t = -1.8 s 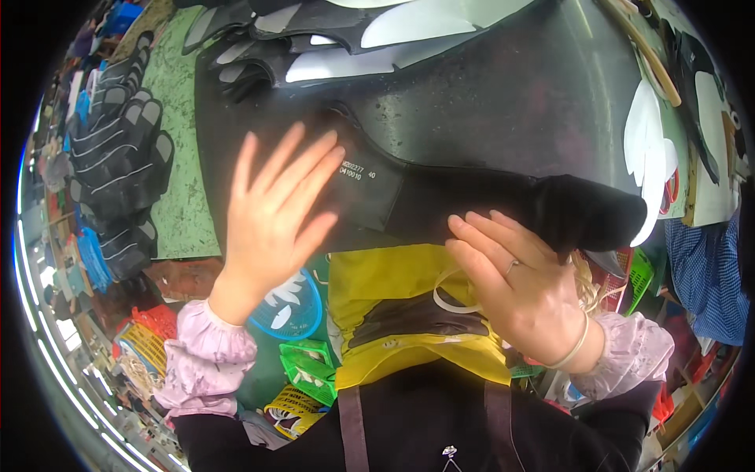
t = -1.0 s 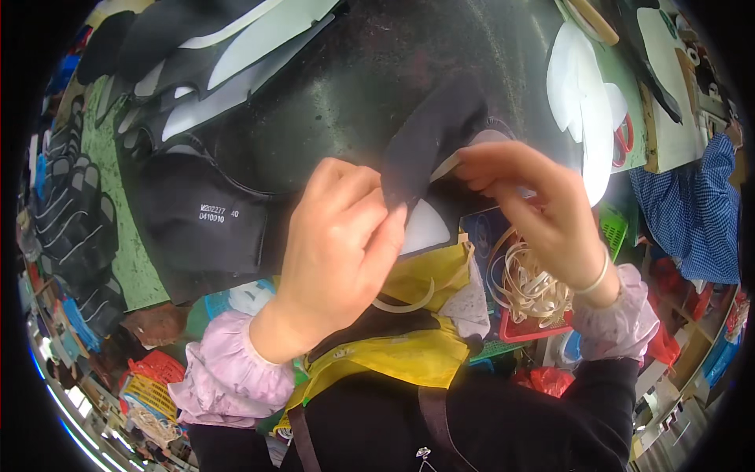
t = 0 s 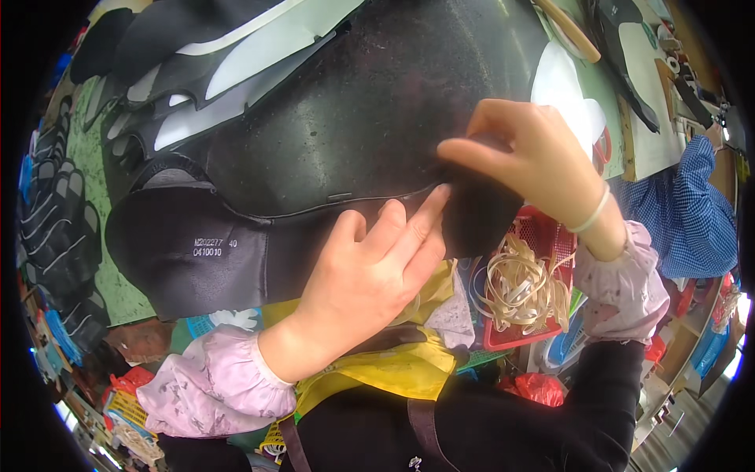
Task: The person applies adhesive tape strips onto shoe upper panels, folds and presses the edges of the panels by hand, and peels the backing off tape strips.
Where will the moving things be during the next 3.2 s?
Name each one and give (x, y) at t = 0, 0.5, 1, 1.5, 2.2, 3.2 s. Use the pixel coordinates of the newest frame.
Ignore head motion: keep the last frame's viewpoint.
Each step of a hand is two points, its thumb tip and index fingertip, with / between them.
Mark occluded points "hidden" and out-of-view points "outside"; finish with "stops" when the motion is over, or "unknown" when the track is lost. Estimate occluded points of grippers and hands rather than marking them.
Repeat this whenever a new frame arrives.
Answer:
black shoe upper with printed lining: (316, 242) (324, 244) (349, 230) (370, 230) (624, 52) (644, 59)
black shoe upper with printed lining: (250, 35) (250, 35) (250, 35) (250, 35) (250, 35) (355, 183)
left hand: (401, 252)/(420, 222) (417, 251)/(427, 232) (369, 269)/(408, 201) (364, 272)/(412, 225) (178, 83)/(178, 6) (325, 199)/(354, 92)
right hand: (461, 150)/(485, 140) (468, 162)/(485, 130) (464, 258)/(439, 227) (487, 183)/(453, 172) (663, 99)/(665, 73) (416, 175)/(396, 83)

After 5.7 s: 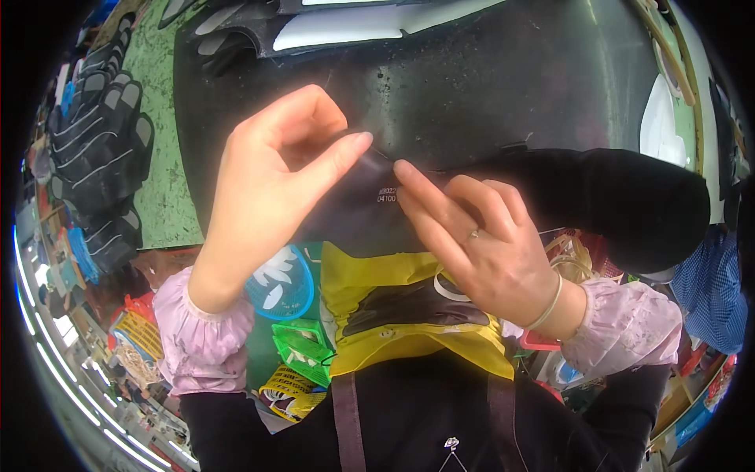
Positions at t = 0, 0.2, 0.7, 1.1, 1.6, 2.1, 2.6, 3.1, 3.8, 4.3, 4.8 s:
black shoe upper with printed lining: (501, 195) (501, 196) (496, 195) (493, 186) (502, 183) (502, 179) (512, 185) (511, 189) (456, 180) (447, 182) (436, 186)
left hand: (363, 145)/(336, 150) (356, 146)/(338, 150) (360, 139)/(364, 99) (341, 260)/(339, 182) (340, 242)/(355, 170) (318, 192)/(333, 119) (375, 260)/(394, 197) (491, 206)/(502, 152) (518, 183)/(529, 148) (490, 215)/(562, 183) (497, 213)/(557, 182)
right hand: (443, 239)/(422, 201) (424, 238)/(415, 222) (404, 238)/(405, 226) (450, 259)/(436, 222) (496, 255)/(480, 208) (392, 189)/(386, 180) (454, 245)/(427, 221) (597, 255)/(592, 256) (591, 206)/(572, 193) (615, 136)/(600, 133) (590, 144)/(600, 134)

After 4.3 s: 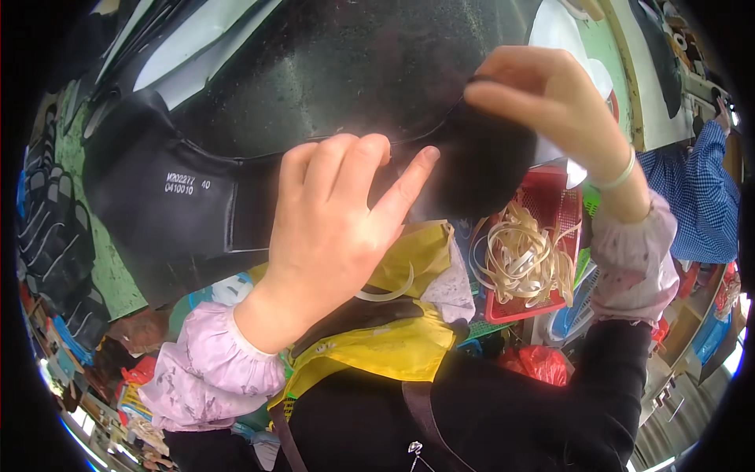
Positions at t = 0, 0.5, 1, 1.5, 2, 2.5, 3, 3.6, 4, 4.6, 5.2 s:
black shoe upper with printed lining: (313, 195) (306, 202) (306, 195) (295, 173) (297, 187) (306, 194) (298, 194) (314, 188) (654, 71) stops
long white adhesive tape strip with tan backing: (392, 295) (392, 295) (392, 295) (392, 295) (392, 295) (392, 295) (392, 295) (392, 295) (392, 295) (398, 274) (581, 193)
left hand: (372, 212)/(434, 155) (378, 209)/(434, 155) (343, 216)/(393, 173) (345, 212)/(371, 106) (333, 247)/(363, 214) (348, 253)/(388, 171) (298, 263)/(337, 216) (292, 256)/(312, 243) (253, 220)/(284, 211) (370, 295)/(384, 271) (350, 140)/(378, 42)
right hand: (488, 79)/(477, 83) (468, 99)/(479, 85) (471, 222)/(478, 124) (402, 205)/(376, 160) (491, 170)/(461, 158) (483, 123)/(473, 145) (472, 201)/(442, 164) (400, 235)/(350, 217) (668, 80)/(670, 55) (417, 270)/(415, 262) (694, 97)/(616, 5)

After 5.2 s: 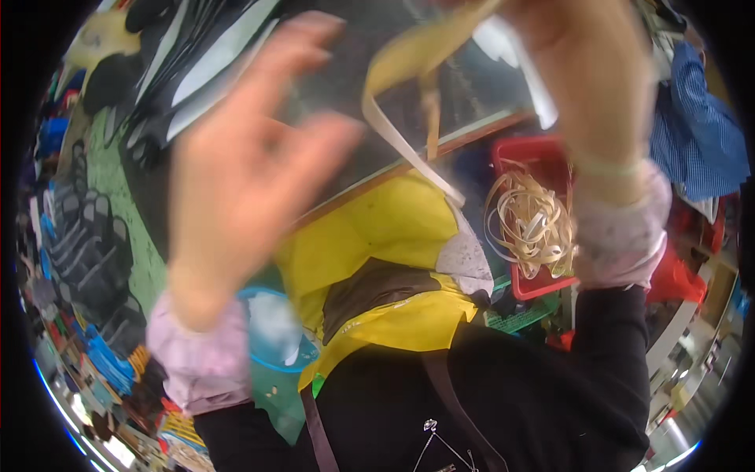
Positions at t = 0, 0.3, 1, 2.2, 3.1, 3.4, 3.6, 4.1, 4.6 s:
long white adhesive tape strip with tan backing: (407, 59) (599, 27) (428, 113) (293, 198) (330, 176) (358, 149) (381, 157) (393, 128) (411, 110)
black shoe upper with white and gray reinforcements: (165, 45) (154, 42) (229, 97) (319, 156) (335, 163) (339, 152) (344, 152) (351, 151) (344, 152)
left hand: (312, 113)/(320, 49) (170, 69)/(151, 35) (263, 135)/(255, 97) (283, 245)/(270, 213) (286, 256)/(298, 202) (340, 256)/(351, 187) (345, 264)/(356, 201) (385, 257)/(362, 205) (392, 216)/(395, 152)
right hand: outside outside/(535, 27) (486, 107)/(483, 130) (312, 188)/(322, 187) (369, 146)/(372, 132) (391, 153)/(391, 125) (419, 173)/(441, 150) (422, 120)/(427, 102) (438, 114)/(431, 89)

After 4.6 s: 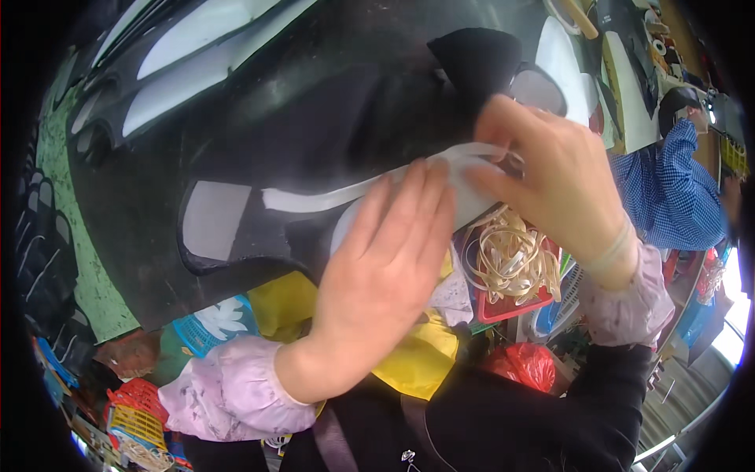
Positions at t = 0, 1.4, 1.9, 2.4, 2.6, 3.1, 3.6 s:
long white adhesive tape strip with tan backing: (472, 151) (496, 118) (596, 151) (522, 176) (523, 203) (521, 260) (328, 247)
black shoe upper with white and gray reinforcements: (372, 171) (367, 162) (43, 183) (41, 229) stops
left hand: (412, 255)/(441, 192) (441, 199)/(477, 141) (114, 348)/(58, 294) (161, 4)/outside outside unknown
right hand: (492, 161)/(495, 133) (503, 99)/(504, 87) (623, 131)/(640, 118) (526, 194)/(499, 131) (532, 214)/(518, 122) (529, 263)/(536, 257) (358, 258)/(373, 259)

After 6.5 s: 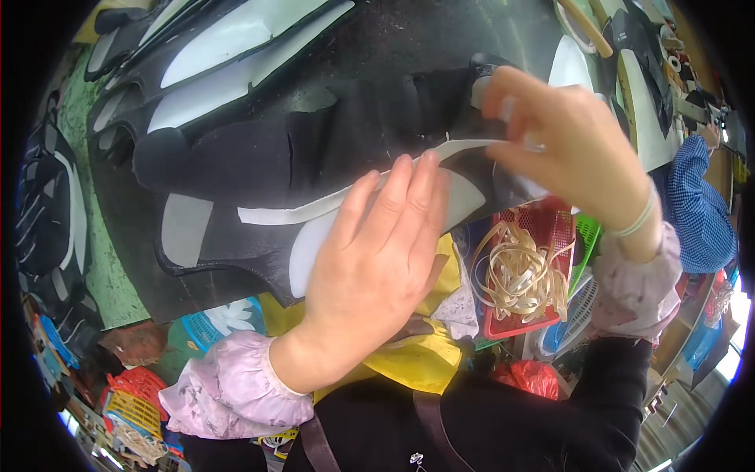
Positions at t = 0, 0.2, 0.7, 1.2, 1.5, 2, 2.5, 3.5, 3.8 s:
long white adhesive tape strip with tan backing: (466, 145) (472, 134) (555, 90) (448, 129) (443, 166) (434, 244) (405, 306) (283, 211) (284, 207)
black shoe upper with white and gray reinforcements: (342, 189) (347, 187) (338, 165) (62, 225) stops
black shoe upper with white and gray reinforcements: outside outside outside outside outside outside outside (346, 176) (341, 171)
left hand: (418, 261)/(439, 182) (427, 248)/(452, 174) (400, 235)/(421, 187) (98, 149)/(81, 109) (205, 3)/outside outside (190, 17)/outside (279, 270)/(276, 249) (279, 264)/(262, 219)
right hand: (491, 143)/(502, 124) (497, 117)/(499, 99) (530, 60)/(520, 57) (476, 135)/(429, 96) (467, 195)/(420, 124) (447, 242)/(459, 230) (433, 305)/(452, 282) (307, 220)/(321, 219) (303, 215)/(323, 210)

